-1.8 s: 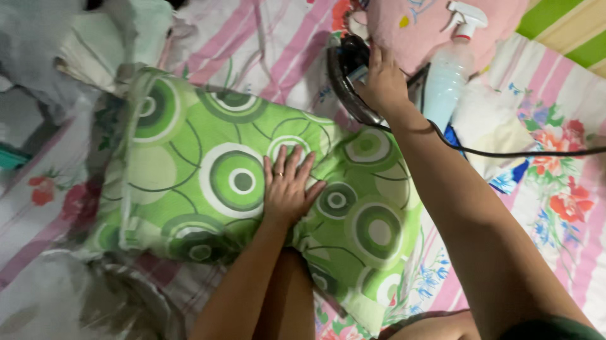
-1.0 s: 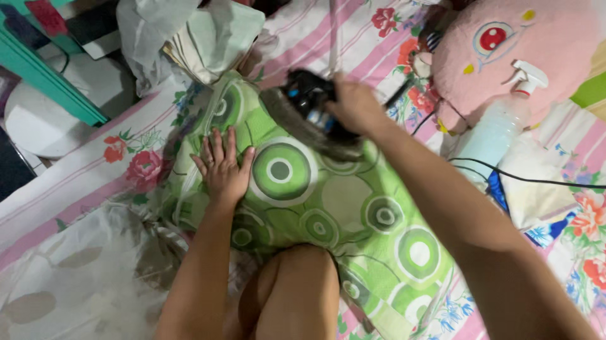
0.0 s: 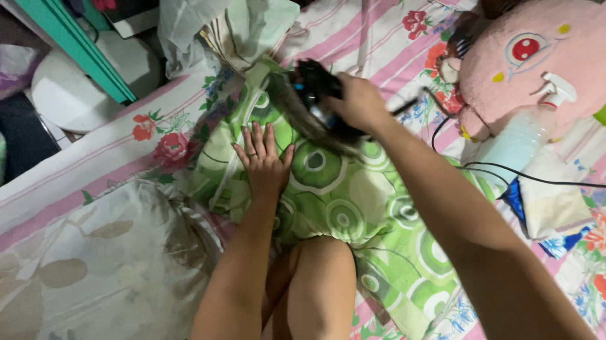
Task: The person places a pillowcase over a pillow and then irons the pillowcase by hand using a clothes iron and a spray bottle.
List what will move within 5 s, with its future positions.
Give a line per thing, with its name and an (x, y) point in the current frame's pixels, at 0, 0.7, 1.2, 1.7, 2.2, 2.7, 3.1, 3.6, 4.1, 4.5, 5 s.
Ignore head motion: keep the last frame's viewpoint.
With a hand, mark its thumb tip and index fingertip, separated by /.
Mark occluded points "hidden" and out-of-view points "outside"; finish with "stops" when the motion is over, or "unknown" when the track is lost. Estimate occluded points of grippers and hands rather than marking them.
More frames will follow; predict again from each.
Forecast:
pillow in green circle-patterned pillowcase: (339, 189) (339, 189) (339, 189) (339, 189) (339, 189) (339, 189) (339, 189) (341, 178) (266, 109) (271, 116) (276, 118)
black corded clothes iron: (317, 106) (290, 103) (296, 105) (359, 124) (398, 145) (348, 141) (446, 204) (472, 246) (476, 203) (440, 208) (444, 200)
left hand: (292, 147)/(268, 126) (288, 158)/(266, 146) (287, 160)/(268, 148) (289, 164)/(274, 145) (287, 165)/(273, 145) (288, 168)/(271, 148) (291, 168)/(272, 147) (263, 138)/(228, 127) (134, 89)/(120, 96) (180, 140)/(153, 132) (277, 123)/(260, 88)
right hand: (326, 101)/(337, 88) (308, 96)/(313, 81) (316, 98)/(320, 81) (370, 107)/(382, 100) (406, 131)/(421, 124) (358, 135)/(369, 123) (458, 189)/(471, 180) (476, 225)/(483, 226) (486, 181)/(489, 186) (410, 176)/(445, 167) (379, 212)/(379, 212)

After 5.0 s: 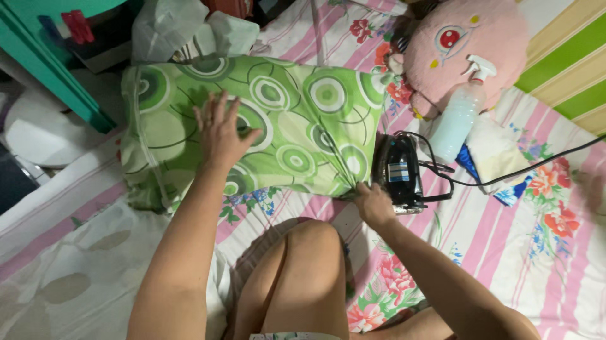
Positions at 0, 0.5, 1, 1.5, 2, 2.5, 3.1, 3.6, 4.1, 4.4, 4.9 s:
pillow in green circle-patterned pillowcase: (254, 127) (267, 148) (256, 175) (258, 186) (265, 202) (273, 123) (270, 148) (264, 157) stops
black corded clothes iron: (400, 172) (400, 172) (400, 172) (400, 172) (400, 172) (400, 172) (400, 172) (400, 172) (400, 172) (398, 178) (415, 208)
left hand: (256, 129)/(236, 100) (298, 186)/(284, 188) (285, 186)/(271, 145) (265, 217)/(246, 185) (282, 223)/(285, 190) (276, 198)/(281, 164) (278, 156)/(263, 134) (256, 113)/(236, 98) (245, 135)/(226, 116) (292, 180)/(273, 153) (311, 164)/(290, 138)
right hand: (358, 200)/(359, 201) (319, 161)/(330, 126) (279, 166)/(285, 145) (304, 194)/(299, 163) (322, 210)/(317, 181) (330, 165)/(317, 154) (314, 137)/(324, 109) (325, 139)/(337, 115) (335, 148)/(343, 119) (399, 160)/(422, 149) (409, 157)/(431, 139)

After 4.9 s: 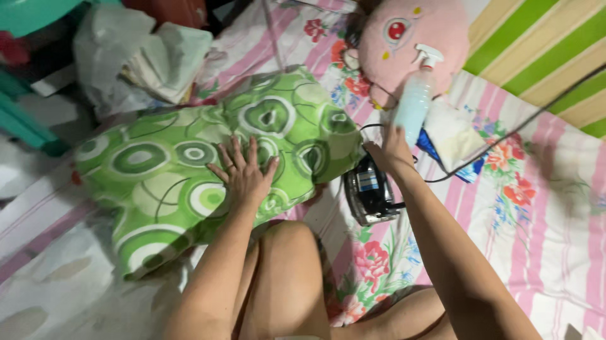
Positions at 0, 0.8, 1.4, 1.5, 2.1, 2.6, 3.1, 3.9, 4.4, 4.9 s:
clear spray bottle with white trigger: (414, 99) (409, 64) (324, 178) (345, 215) (364, 304) outside outside (500, 240) (470, 141) (423, 114)
left hand: (274, 162)/(250, 140) (274, 162)/(256, 142) (340, 241)/(296, 188) (342, 278)/(310, 216) outside/(346, 273) outside/(394, 296) outside/(413, 310) (503, 286)/(476, 235) (492, 239)/(482, 210) (421, 193)/(419, 188)
right hand: (370, 144)/(389, 124) (391, 86)/(431, 62) (328, 188)/(347, 129) (356, 199)/(343, 137) (338, 296)/(322, 260) (413, 314)/(402, 276) (439, 296)/(441, 267) (474, 269)/(530, 244) (431, 176)/(470, 153) (411, 140)/(433, 131)

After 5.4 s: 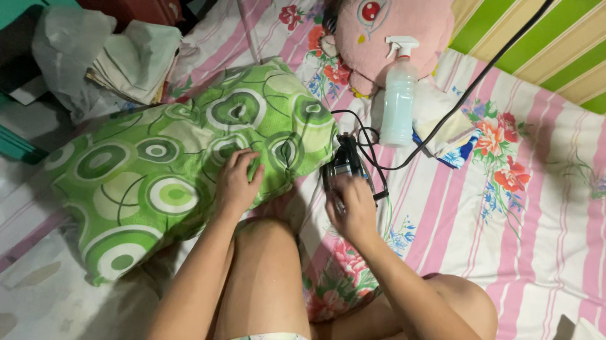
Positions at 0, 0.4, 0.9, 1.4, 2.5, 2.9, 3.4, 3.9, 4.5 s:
black corded clothes iron: (347, 172) (359, 175) (332, 180) (262, 137) (250, 115) (265, 136) (264, 107) (307, 92) (322, 133)
left hand: (262, 166)/(256, 154) (263, 185)/(264, 179) (271, 191)/(275, 187) (269, 193)/(265, 190) (269, 192)/(268, 189) (272, 196)/(270, 193) (271, 193)/(270, 191) (272, 192)/(270, 190) (290, 190)/(283, 177)
right hand: (335, 198)/(340, 186) (363, 168)/(373, 161) (353, 172)/(355, 169) (250, 135)/(258, 114) (241, 97)/(250, 82) (258, 130)/(268, 111) (264, 94)/(265, 81) (311, 73)/(317, 62) (327, 120)/(336, 104)

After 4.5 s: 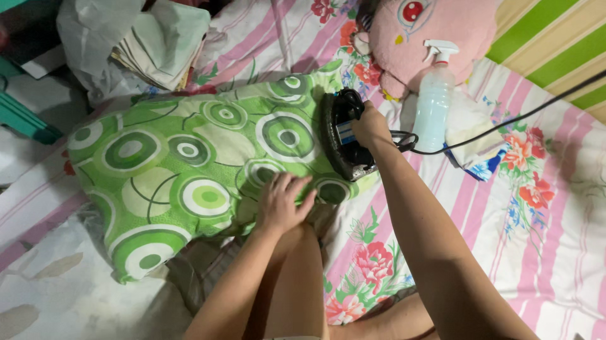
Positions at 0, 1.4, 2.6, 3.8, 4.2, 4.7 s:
black corded clothes iron: (347, 134) (346, 117) (350, 134) (323, 122) (356, 126) (296, 127)
left hand: (315, 192)/(307, 177) (280, 168)/(266, 145) (271, 170)/(258, 151) (265, 167)/(253, 149) stops
right hand: (354, 122)/(365, 106) (359, 100)/(366, 91) (362, 121)/(370, 110) (334, 108)/(340, 98) (364, 113)/(374, 99) (306, 111)/(307, 100)

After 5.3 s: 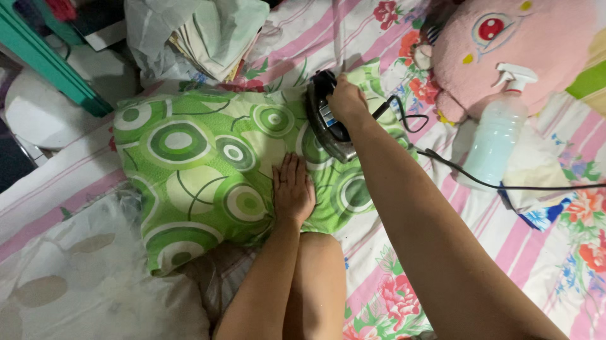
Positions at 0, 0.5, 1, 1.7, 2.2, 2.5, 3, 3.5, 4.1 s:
black corded clothes iron: (329, 115) (345, 156) (345, 154) (387, 108) (394, 129) (412, 168) (382, 113) (385, 138) (383, 165)
right hand: (329, 98)/(341, 81) (343, 144)/(354, 129) (345, 155)/(357, 141) (401, 91)/(418, 85) (411, 121)/(426, 111) (425, 160)/(442, 150) (398, 105)/(414, 96) (394, 128)/(405, 116) (398, 162)/(412, 150)

